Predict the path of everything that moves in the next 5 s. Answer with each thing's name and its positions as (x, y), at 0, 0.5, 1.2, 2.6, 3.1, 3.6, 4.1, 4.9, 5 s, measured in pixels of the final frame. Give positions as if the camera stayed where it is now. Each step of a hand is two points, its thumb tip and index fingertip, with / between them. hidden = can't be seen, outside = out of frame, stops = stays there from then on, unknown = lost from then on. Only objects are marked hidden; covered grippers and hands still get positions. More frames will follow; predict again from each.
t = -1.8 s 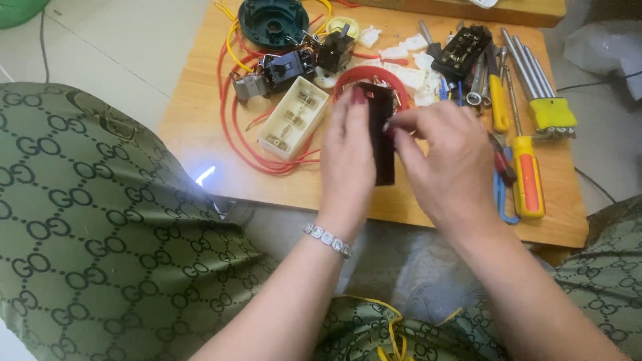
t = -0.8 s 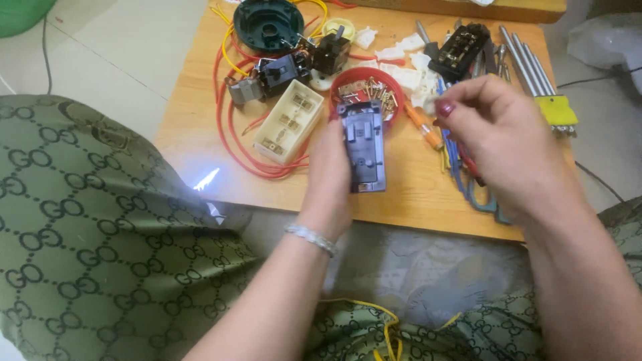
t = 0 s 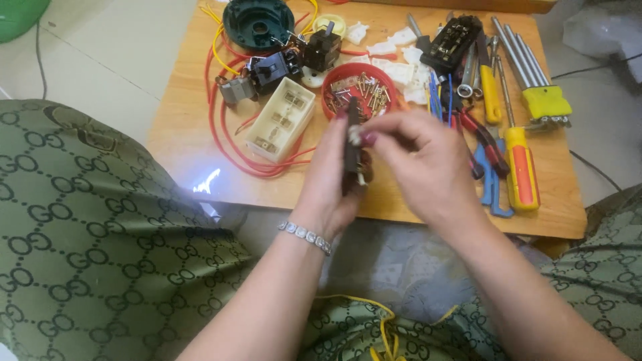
black socket plate with brass contacts: (352, 148) (370, 157) (371, 155) (372, 164) (382, 158) (396, 129) (381, 128) stops
small white tissue wad: (355, 135) (376, 122) (380, 114) (381, 110) (388, 105) (427, 85) (398, 112) (391, 109) (388, 89)
left hand: (338, 116)/(356, 121) (360, 124)/(366, 110) (363, 121)/(366, 108) (367, 124)/(364, 130) (402, 113)/(404, 135) (423, 143)/(398, 101) (422, 151)/(389, 89) (409, 143)/(385, 93) (413, 147)/(392, 91)
right hand: (376, 141)/(363, 134) (393, 130)/(380, 117) (392, 126)/(387, 117) (400, 118)/(392, 117) (407, 110)/(399, 107) (448, 87)/(431, 79) (418, 129)/(402, 108) (407, 120)/(397, 115) (400, 96)/(394, 97)

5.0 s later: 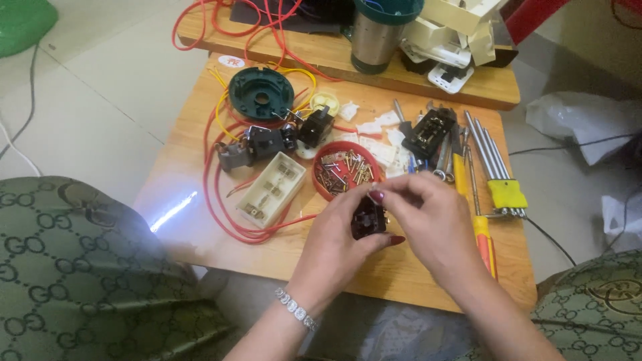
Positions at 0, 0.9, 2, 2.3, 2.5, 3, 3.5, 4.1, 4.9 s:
black socket plate with brass contacts: (367, 218) (382, 221) (343, 220) (353, 219) (354, 218) (364, 220) (367, 221) (365, 224) (360, 227)
small white tissue wad: (374, 188) (392, 197) (353, 210) (357, 209) (358, 207) (376, 207) (380, 209) (374, 212) (369, 217)
left hand: (391, 243)/(378, 190) (382, 245)/(390, 200) (354, 222)/(353, 218) (347, 227)/(350, 211) (347, 232)/(353, 220) (352, 230)/(364, 228) (350, 233)/(360, 219) (354, 235)/(363, 222) (352, 238)/(362, 224)
right hand: (384, 197)/(379, 194) (403, 206)/(396, 199) (370, 218)/(360, 212) (376, 218)/(364, 210) (369, 219)/(363, 214) (392, 213)/(382, 205) (396, 211)/(384, 204) (389, 213)/(375, 209) (378, 225)/(368, 215)

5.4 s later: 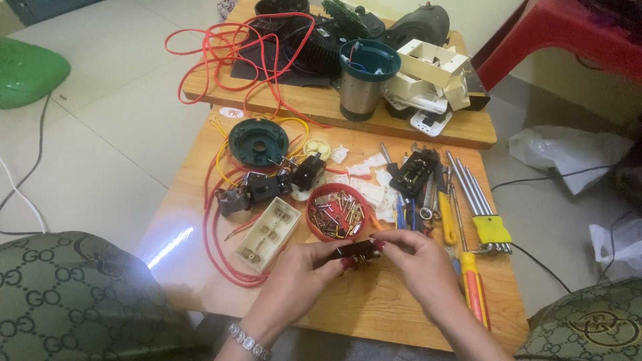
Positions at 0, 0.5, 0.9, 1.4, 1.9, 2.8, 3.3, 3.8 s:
black socket plate with brass contacts: (354, 252) (346, 253) (342, 254) (341, 254) (354, 249) (334, 269) (341, 259) (347, 261)
small white tissue wad: (373, 241) (357, 250) (353, 244) (347, 246) (379, 229) (348, 226) (355, 221) (361, 219)
left hand: (340, 266)/(349, 253) (342, 263)/(349, 253) (339, 265)/(348, 252) (338, 266)/(347, 250) (340, 265)/(348, 253) (345, 257)/(354, 233) (358, 268)/(353, 231) (364, 272)/(362, 233)
right hand: (384, 246)/(374, 239) (365, 251)/(357, 245) (361, 243)/(355, 236) (359, 250)/(349, 246) (382, 235)/(378, 234) (358, 230)/(352, 223) (368, 224)/(358, 226) (373, 222)/(360, 220)

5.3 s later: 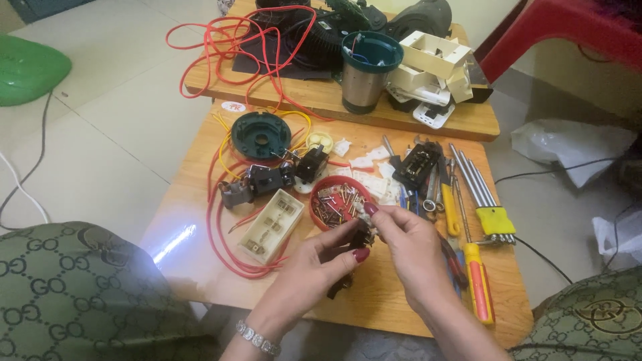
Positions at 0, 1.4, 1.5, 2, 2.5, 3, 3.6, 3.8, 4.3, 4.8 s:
black socket plate with brass contacts: (350, 253) (362, 239) (366, 239) (366, 245) (358, 236) (355, 238) (361, 241) stops
small white tissue wad: (362, 210) (367, 212) (367, 211) (348, 218) (364, 221) (360, 229) (377, 231) (376, 232) (377, 230) (365, 227)
left hand: (362, 256)/(364, 224) (343, 230)/(346, 219) (344, 235)/(350, 220) (346, 238)/(360, 229) (344, 239)/(353, 228) (345, 243)/(352, 226) (345, 246)/(349, 233) (347, 246)/(351, 233) (350, 247)/(353, 231) (351, 249)/(356, 236)
right hand: (377, 215)/(366, 212) (376, 223)/(367, 212) (376, 223)/(368, 208) (367, 225)/(360, 216) (374, 229)/(367, 214) (368, 237)/(358, 222) (381, 237)/(371, 225) (383, 239)/(373, 227) (386, 234)/(377, 215) (378, 232)/(370, 226)

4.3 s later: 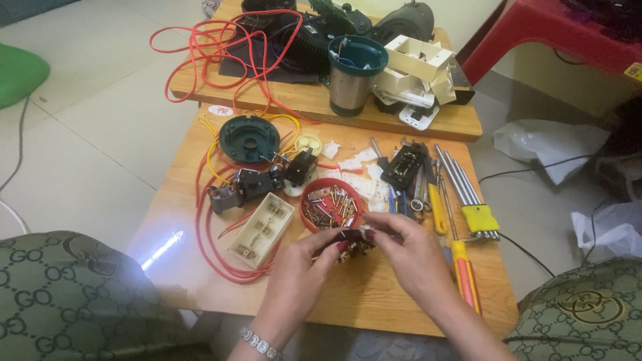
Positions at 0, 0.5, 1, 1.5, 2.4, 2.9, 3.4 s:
small white tissue wad: (365, 232) (353, 229) (360, 231) (376, 233) (371, 233) (343, 235) (355, 235)
right hand: (374, 236)/(365, 217) (366, 234)/(358, 228) (372, 232)/(366, 229) (379, 236)/(376, 233) (379, 237)/(375, 234) (355, 240)/(350, 237) (364, 236)/(358, 233)

